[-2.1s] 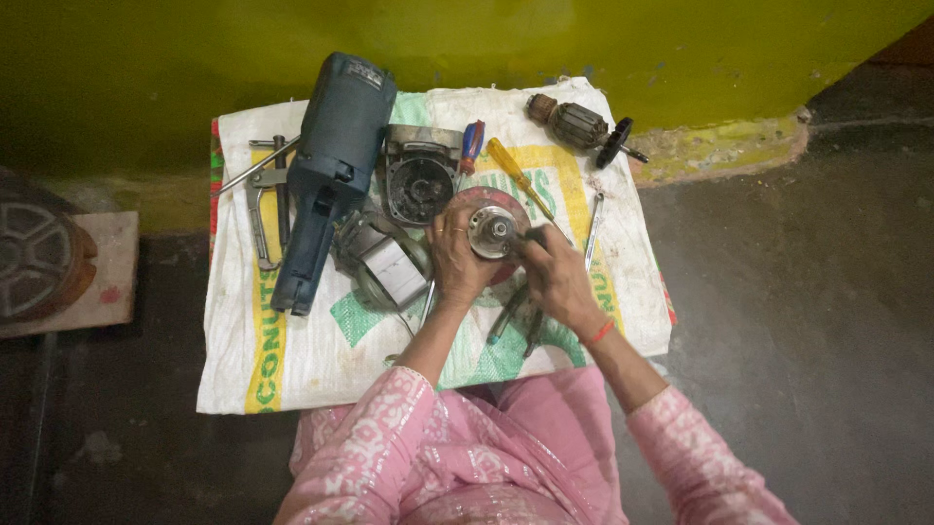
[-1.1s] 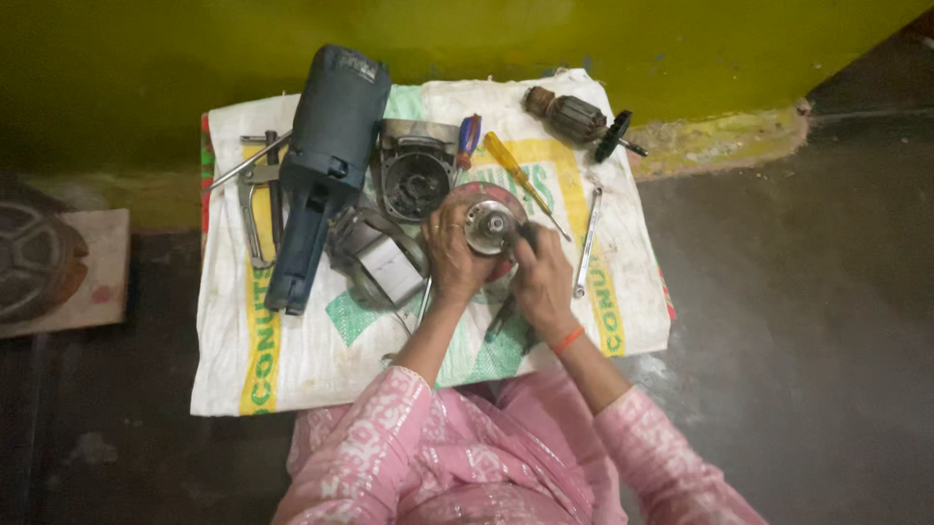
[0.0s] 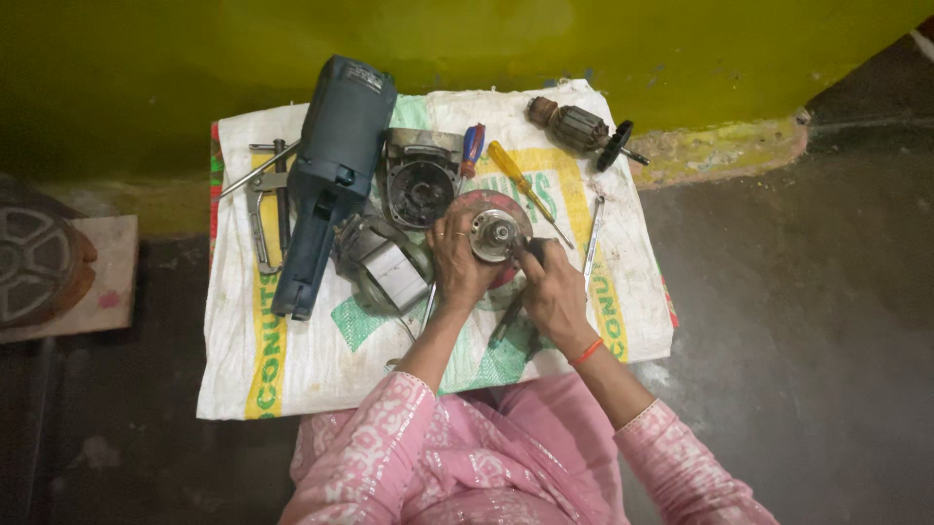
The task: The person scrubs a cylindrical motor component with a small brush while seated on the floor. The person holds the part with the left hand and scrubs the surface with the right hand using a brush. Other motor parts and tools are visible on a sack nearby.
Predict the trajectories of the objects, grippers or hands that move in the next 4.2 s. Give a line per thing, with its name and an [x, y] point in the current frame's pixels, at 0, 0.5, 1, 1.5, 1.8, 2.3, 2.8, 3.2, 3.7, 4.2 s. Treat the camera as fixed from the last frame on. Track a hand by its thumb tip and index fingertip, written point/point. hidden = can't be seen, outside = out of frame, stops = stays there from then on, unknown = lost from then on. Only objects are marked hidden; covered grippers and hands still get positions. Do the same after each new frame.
small dark scrubbing brush: [531, 249] [526, 240] [532, 246] [534, 250] [531, 249] [532, 240] [530, 249] [532, 246] [531, 237] [566, 243]
right hand: [535, 268]/[517, 241] [536, 273]/[519, 241] [533, 273]/[517, 245] [531, 270]/[514, 242] [536, 269]/[515, 243] [537, 267]/[518, 243] [537, 270]/[518, 244] [534, 266]/[517, 246] [539, 258]/[517, 243] [554, 245]/[551, 228]

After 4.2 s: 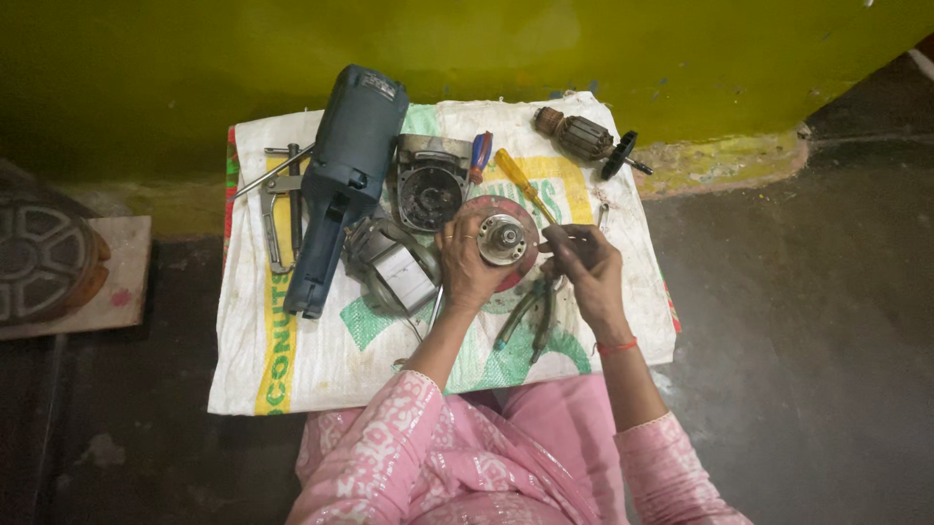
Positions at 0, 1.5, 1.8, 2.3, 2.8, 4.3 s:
small dark scrubbing brush: [571, 246] [540, 245] [544, 243] [536, 238] [539, 249] [536, 247]
right hand: [559, 248]/[556, 231] [528, 235]/[541, 240] [523, 237]/[529, 246] [531, 242]/[542, 242] [523, 251]/[526, 243] [526, 247]/[530, 245]

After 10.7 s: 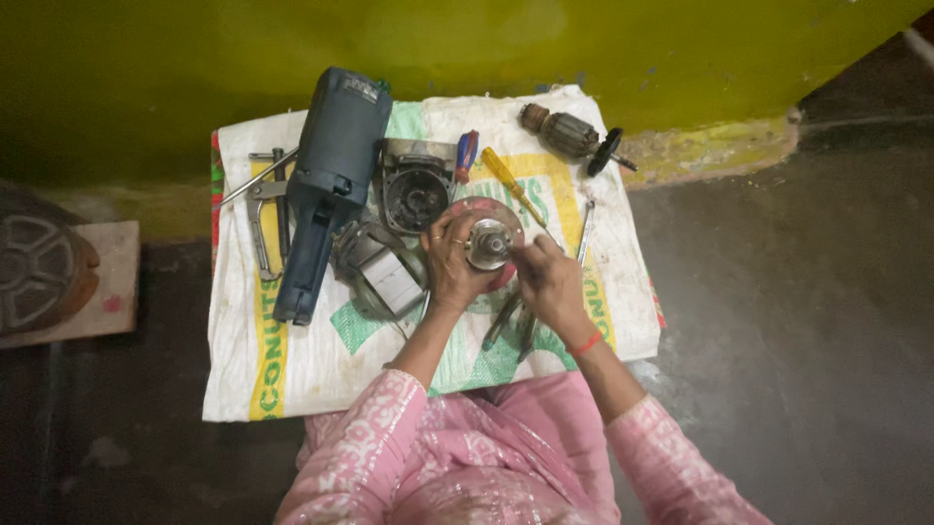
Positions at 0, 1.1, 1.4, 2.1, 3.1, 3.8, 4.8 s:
small dark scrubbing brush: [517, 251] [519, 244] [520, 246] [519, 250] [520, 254] [532, 237] [530, 245]
right hand: [514, 256]/[514, 251] [516, 253]/[514, 241] [519, 256]/[514, 241] [524, 260]/[510, 251] [518, 248]/[520, 246] [513, 225]/[512, 230] [510, 226]/[516, 235]

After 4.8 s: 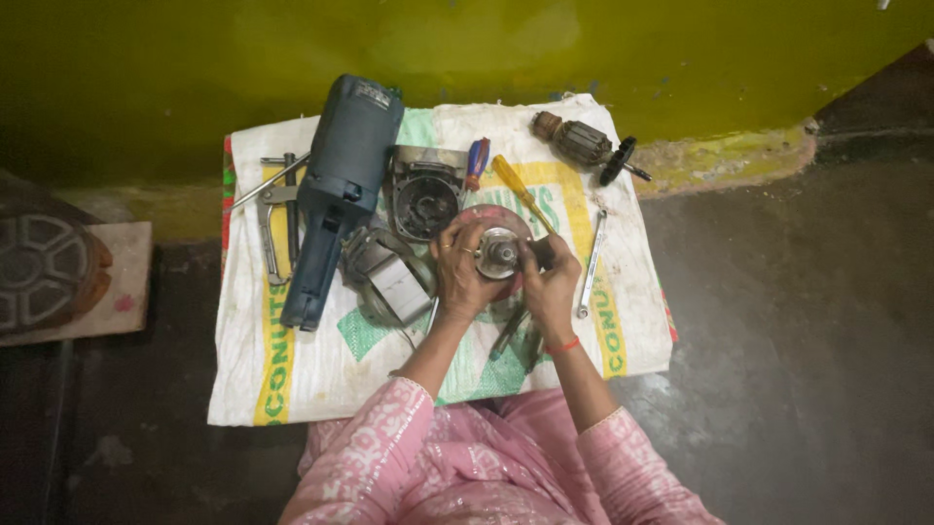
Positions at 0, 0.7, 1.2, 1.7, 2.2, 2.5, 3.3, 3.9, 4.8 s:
small dark scrubbing brush: [539, 254] [540, 258] [540, 252] [535, 250] [535, 247] [540, 228] [523, 239] [523, 238] [529, 245]

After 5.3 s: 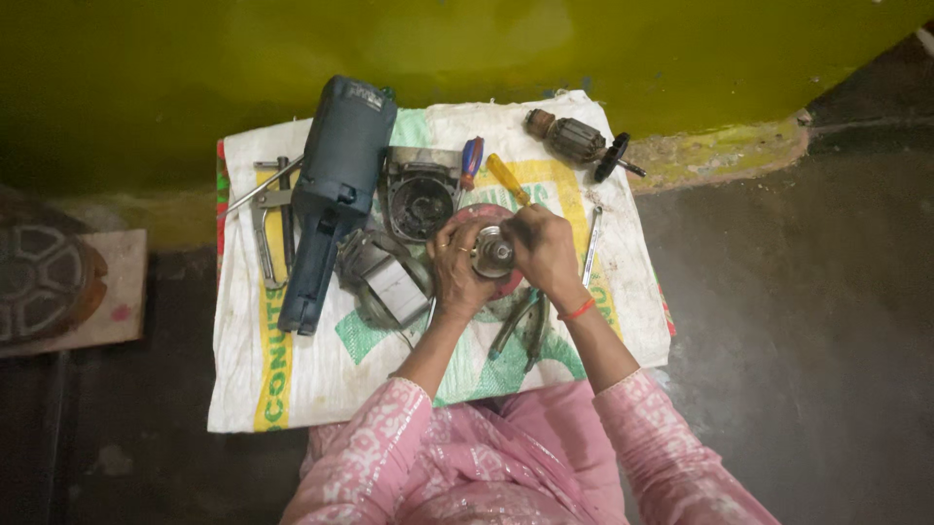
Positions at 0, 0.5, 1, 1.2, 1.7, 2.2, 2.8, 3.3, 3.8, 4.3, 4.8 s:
small dark scrubbing brush: [512, 230] [533, 242] [536, 244] [539, 241] [537, 231] [541, 251] [538, 242] [539, 236] [536, 249] [540, 238] [538, 246]
right hand: [511, 231]/[517, 230] [517, 243]/[523, 243] [522, 233]/[528, 237] [522, 239]/[526, 241] [523, 229]/[527, 237] [518, 233]/[525, 246] stops

